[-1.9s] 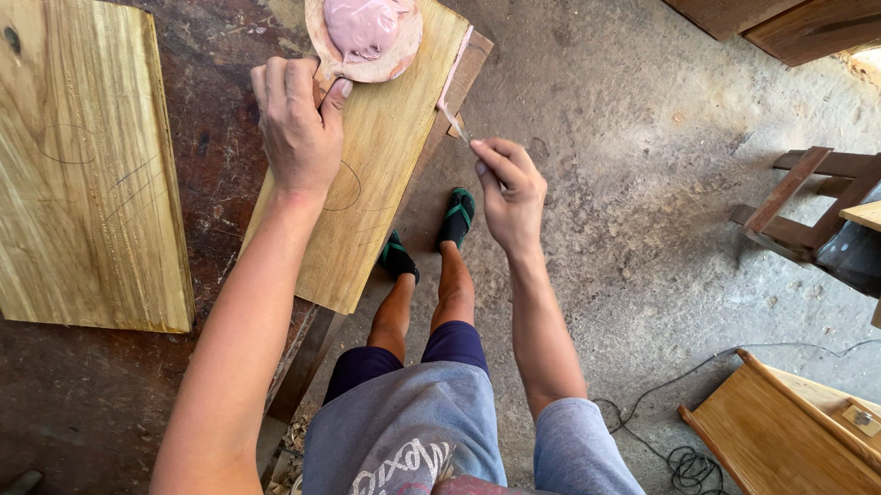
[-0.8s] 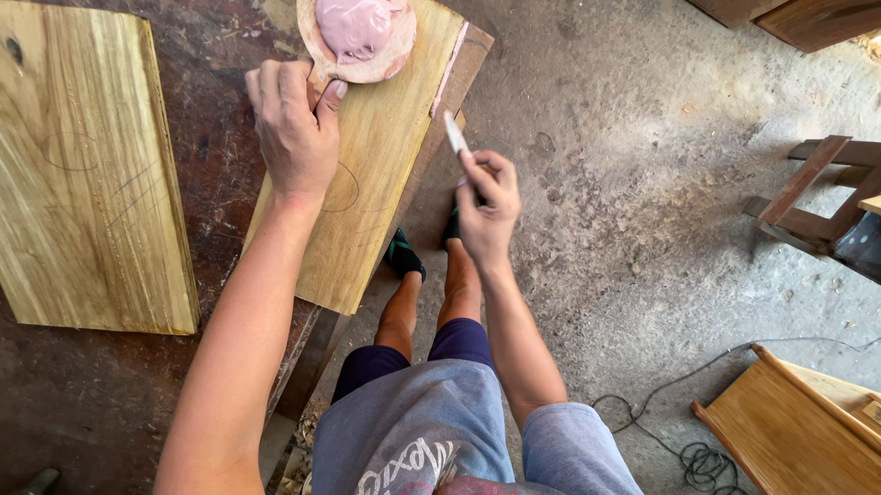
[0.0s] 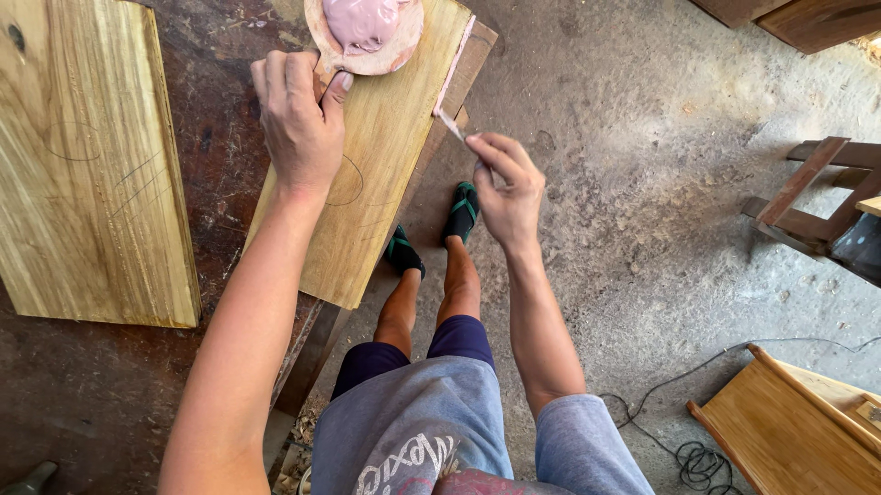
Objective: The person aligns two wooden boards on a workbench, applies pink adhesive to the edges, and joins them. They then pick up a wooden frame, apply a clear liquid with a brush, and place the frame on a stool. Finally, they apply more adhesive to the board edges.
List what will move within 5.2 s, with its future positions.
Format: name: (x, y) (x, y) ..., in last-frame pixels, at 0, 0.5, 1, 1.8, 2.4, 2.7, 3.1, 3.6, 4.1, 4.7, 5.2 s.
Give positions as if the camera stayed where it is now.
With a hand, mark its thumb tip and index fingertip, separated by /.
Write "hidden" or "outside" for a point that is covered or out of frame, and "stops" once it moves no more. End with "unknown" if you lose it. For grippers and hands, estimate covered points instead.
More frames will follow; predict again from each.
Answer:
round wooden paddle with pink adhesive: (363, 30) (363, 27) (366, 30) (372, 22) (365, 29) (365, 36) (364, 40) (365, 56) (362, 64) (370, 61) (369, 21)
small knife with dark handle: (465, 140) (456, 152) (447, 163) (499, 170) (454, 176) (440, 184) (441, 184) (450, 182) (456, 184) (469, 181) (409, 71)
left hand: (357, 74)/(319, 68) (357, 71)/(321, 68) (351, 71)/(317, 84) (326, 70)/(315, 81) (357, 75)/(320, 71) (357, 74)/(321, 68) (360, 69)/(323, 64) (355, 78)/(321, 62) (357, 77)/(315, 42) (357, 72)/(317, 41) (354, 70)/(322, 62)
right hand: (481, 159)/(472, 136) (468, 179)/(463, 154) (454, 190)/(446, 169) (487, 176)/(486, 148) (458, 192)/(454, 172) (442, 203)/(442, 184) (446, 183)/(447, 166) (459, 199)/(456, 183) (457, 206)/(454, 189) (472, 197)/(468, 178) (437, 99)/(416, 73)

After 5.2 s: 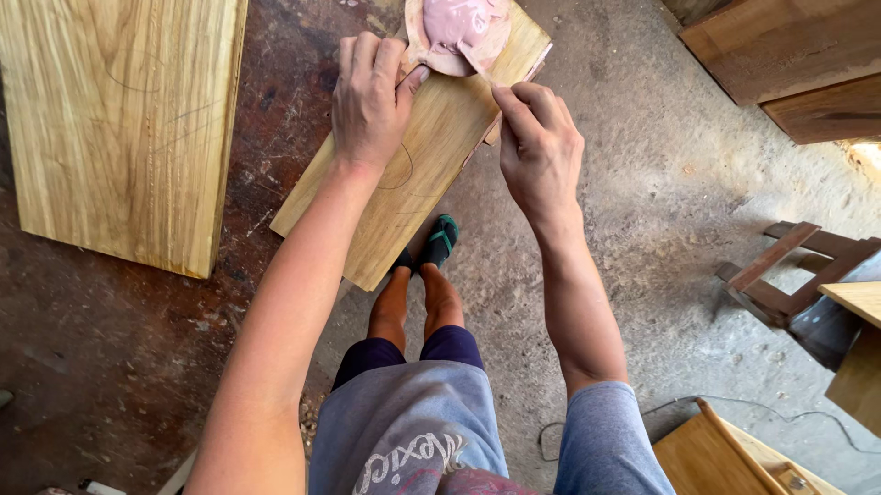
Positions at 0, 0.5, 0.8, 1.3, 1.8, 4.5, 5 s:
round wooden paddle with pink adhesive: (457, 29) (455, 36) (447, 58) hidden hidden hidden hidden
small knife with dark handle: (490, 83) (500, 148) (474, 187) (473, 211) (455, 215) (442, 229) (436, 236)
left hand: (430, 69)/(404, 55) (429, 67)/(403, 51) (428, 70)/(402, 47) (414, 70)/(393, 55) (411, 66)/(397, 74) unknown
right hand: (508, 113)/(498, 86) (507, 165)/(505, 148) (473, 210)/(480, 190) (469, 225)/(472, 207) (456, 238)/(457, 222) (441, 249)/(444, 235) (441, 251)/(444, 238)

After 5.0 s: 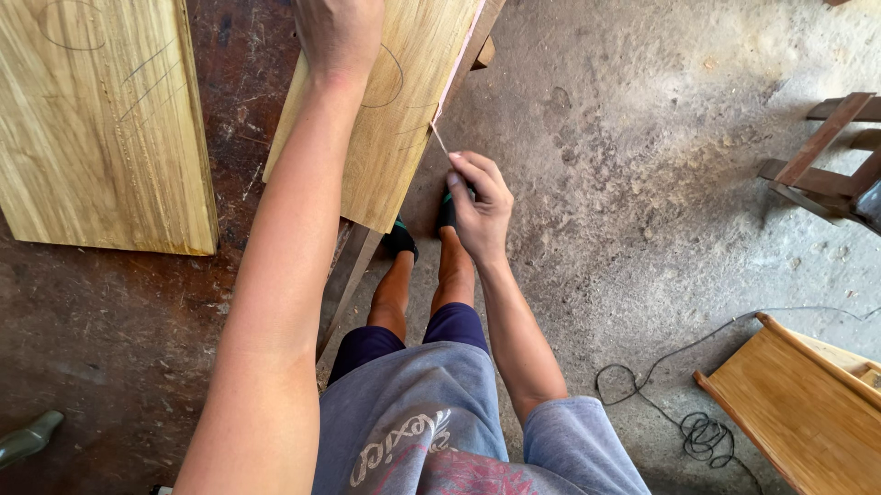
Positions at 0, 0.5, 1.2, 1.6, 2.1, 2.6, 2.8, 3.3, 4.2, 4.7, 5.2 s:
round wooden paddle with pink adhesive: hidden hidden (373, 17) outside outside (383, 8) (383, 12) (382, 26) (379, 41) (377, 47) (379, 49)
small knife with dark handle: (447, 154) (449, 140) (451, 159) (450, 69) (424, 50) (464, 137) (443, 138) (455, 150) (454, 164) (458, 162) (444, 177)
right hand: (456, 170)/(457, 154) (452, 156)/(454, 136) (456, 177)/(455, 160) (475, 104)/(465, 79) (449, 78)/(434, 55) (465, 154)/(466, 136) (445, 165)/(447, 146) (463, 171)/(460, 152) (459, 182)/(457, 163) (455, 187)/(457, 165) (450, 192)/(447, 176)

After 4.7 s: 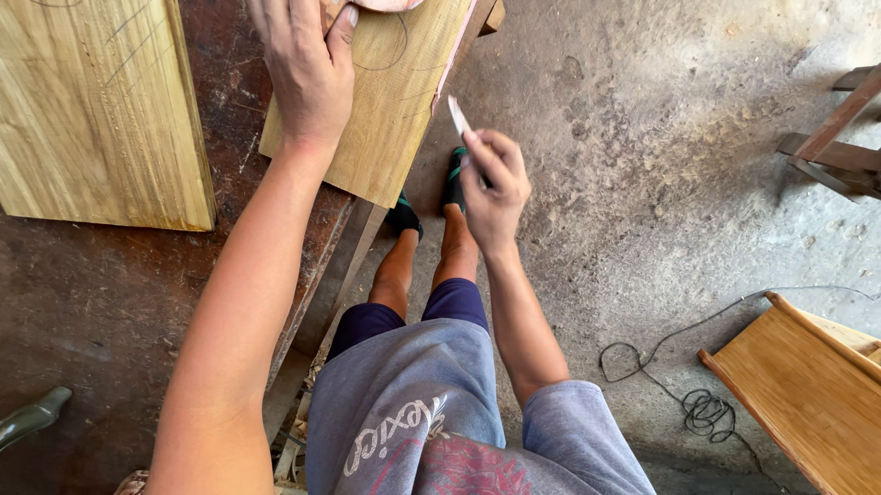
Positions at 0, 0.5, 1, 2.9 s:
small knife with dark handle: (465, 133) (450, 149) (475, 131) (458, 143)
left hand: (352, 11)/outside (355, 10)/outside (355, 9)/outside (348, 17)/(340, 20)

